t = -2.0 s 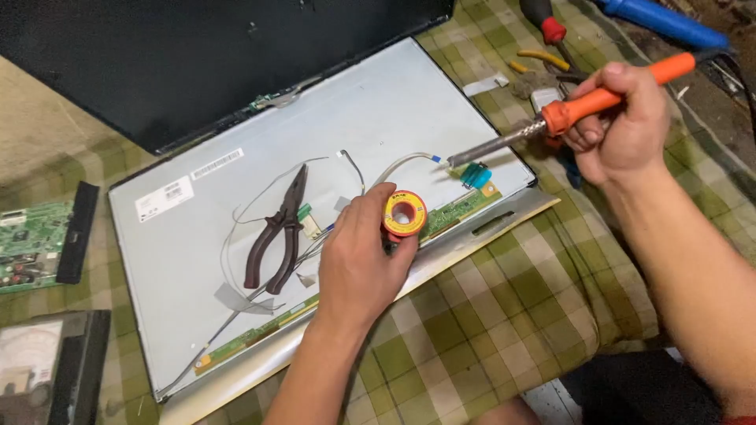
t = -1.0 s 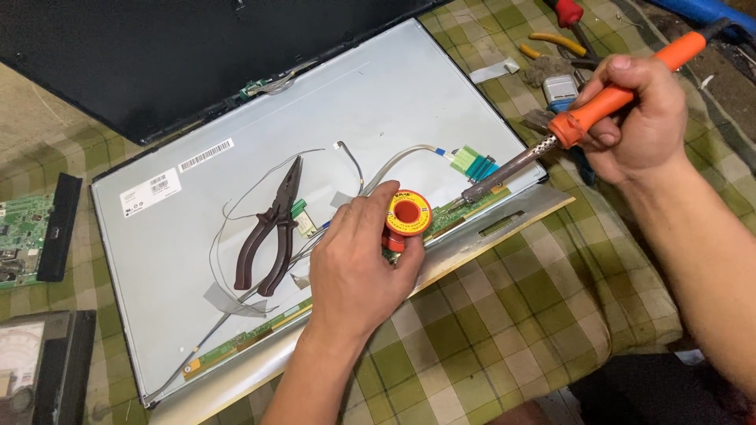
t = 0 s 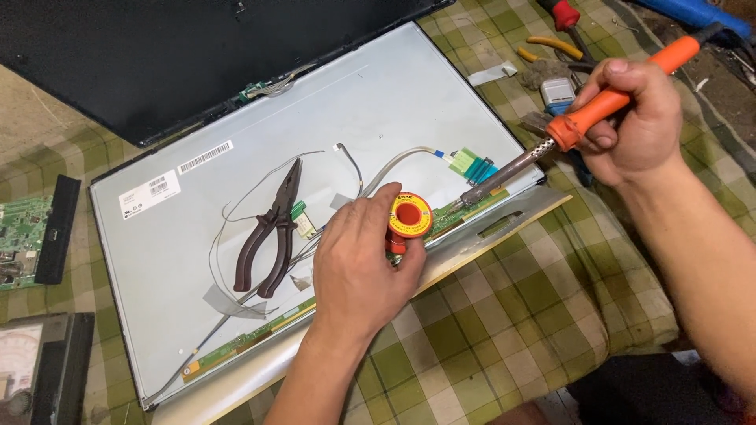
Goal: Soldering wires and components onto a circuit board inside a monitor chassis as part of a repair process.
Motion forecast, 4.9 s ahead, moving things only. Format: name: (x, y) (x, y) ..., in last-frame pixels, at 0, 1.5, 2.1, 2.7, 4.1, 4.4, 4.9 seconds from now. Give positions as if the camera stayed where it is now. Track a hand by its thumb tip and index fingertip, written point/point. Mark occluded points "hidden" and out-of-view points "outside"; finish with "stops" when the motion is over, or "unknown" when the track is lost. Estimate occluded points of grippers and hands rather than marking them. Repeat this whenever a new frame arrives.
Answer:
orange soldering iron: (579, 124) (578, 125) (579, 125) (575, 126) outside outside outside
red solder spool with yellow label: (406, 220) (408, 218) (410, 218) (411, 217) (357, 217) stops
left hand: (412, 235)/(395, 187) (413, 231)/(398, 188) (418, 233)/(400, 189) (417, 234)/(401, 189) (436, 230)/(425, 227) (430, 231)/(427, 226) (433, 228)/(434, 221)
right hand: (611, 73)/(583, 100) (612, 74)/(582, 103) (615, 71)/(583, 101) (612, 70)/(577, 103) outside outside outside

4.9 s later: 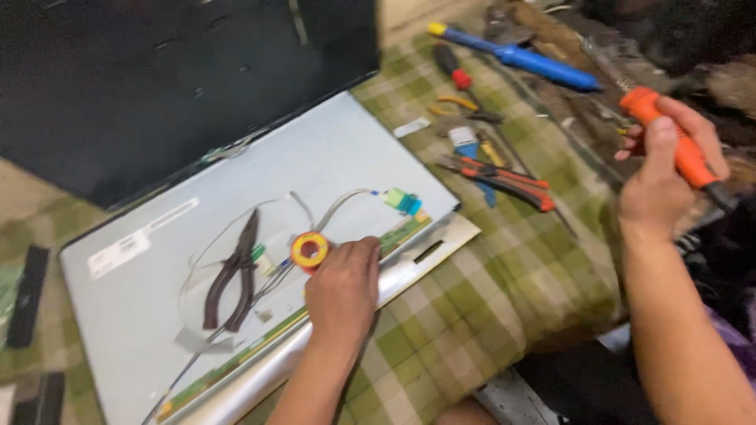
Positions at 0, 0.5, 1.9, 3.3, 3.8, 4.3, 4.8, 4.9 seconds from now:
orange soldering iron: (647, 111) (379, 195) (501, 200) (488, 243) stops
right hand: (665, 117)/(663, 105) (378, 226)/(368, 213) (522, 211)/(506, 184) (506, 236)/(487, 233) stops

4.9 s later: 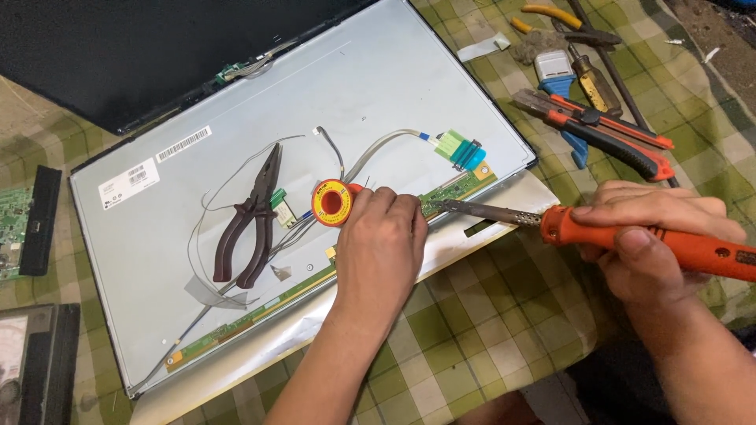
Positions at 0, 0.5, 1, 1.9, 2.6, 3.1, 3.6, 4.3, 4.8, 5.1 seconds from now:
red solder spool with yellow label: (333, 203) (333, 203) (333, 203) (333, 203) (333, 203) (333, 203) (333, 203) (333, 203) (333, 203) (310, 201)
left hand: (416, 212)/(412, 209) (416, 213)/(413, 211) (418, 213)/(411, 214) (418, 214)/(411, 215) (418, 216)/(411, 216) (414, 218)/(415, 217) (420, 221)/(418, 220) (409, 218)/(408, 231) (410, 218)/(410, 210) (396, 213)/(398, 205)
right hand: (620, 223)/(582, 215) (619, 230)/(575, 216) (617, 227)/(579, 218) (637, 230)/(598, 215) (649, 228)/(607, 210) unknown

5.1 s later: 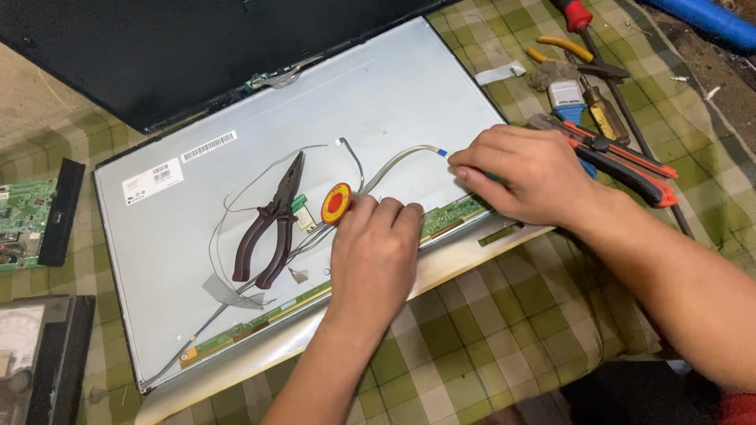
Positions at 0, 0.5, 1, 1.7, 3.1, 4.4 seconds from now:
red solder spool with yellow label: (338, 204) (316, 202) (320, 207) stops
left hand: (413, 221)/(415, 214) (403, 202)/(400, 199) (425, 199)/(406, 168) (422, 218)/(417, 217) (445, 220)/(443, 210) (426, 209)/(426, 203)
right hand: (456, 164)/(453, 165) (453, 170)/(448, 170) (435, 192)/(439, 196) (448, 176)/(448, 179) (445, 194)/(446, 192) (618, 21)/(622, 15)

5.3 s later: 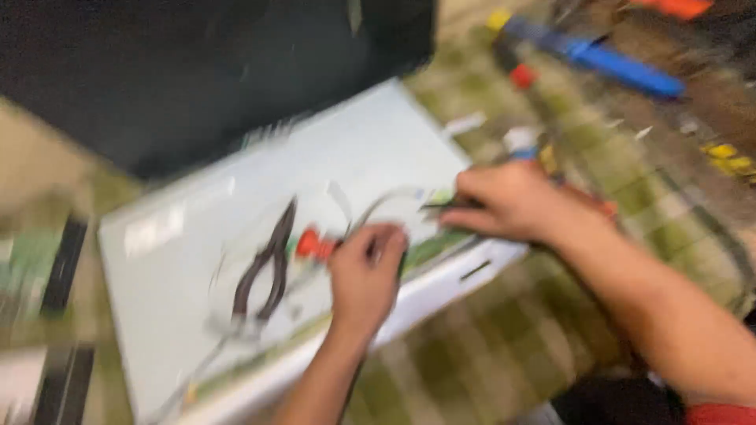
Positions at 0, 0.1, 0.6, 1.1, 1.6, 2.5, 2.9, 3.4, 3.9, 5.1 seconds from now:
yellow-handled cutting pliers: (461, 203) (451, 221) (436, 215) (435, 215) (438, 228) (444, 216) (485, 161) (495, 170) stops
left hand: (401, 233)/(400, 225) (398, 234)/(399, 227) (391, 229)/(395, 225) (392, 230)/(395, 224) (391, 229)/(395, 225) (383, 226)/(391, 224) (380, 227)/(382, 219) (402, 235)/(398, 220) (385, 229)/(388, 220) (405, 251)/(410, 247)
right hand: (443, 218)/(475, 201) (441, 223)/(469, 212) (431, 224)/(451, 215) (427, 225)/(447, 217) (424, 238)/(456, 232) (431, 225)/(460, 216) (473, 171)/(501, 165) (415, 225)/(406, 214) (387, 228)/(377, 219) (413, 224)/(417, 225)

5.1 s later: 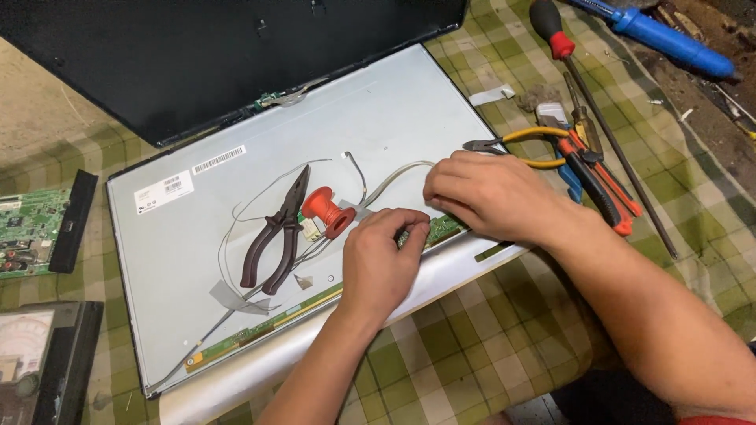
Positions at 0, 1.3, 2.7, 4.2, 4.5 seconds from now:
narrow green circuit board strip: hidden hidden (314, 160) (302, 194) (295, 194)
left hand: (420, 227)/(427, 223) (399, 210)/(397, 196) (313, 171)/(337, 171) (357, 179)/(375, 189) (345, 174)/(367, 182)
right hand: (432, 199)/(436, 201) (683, 73)/(682, 60) (433, 132)/(423, 120) outside outside

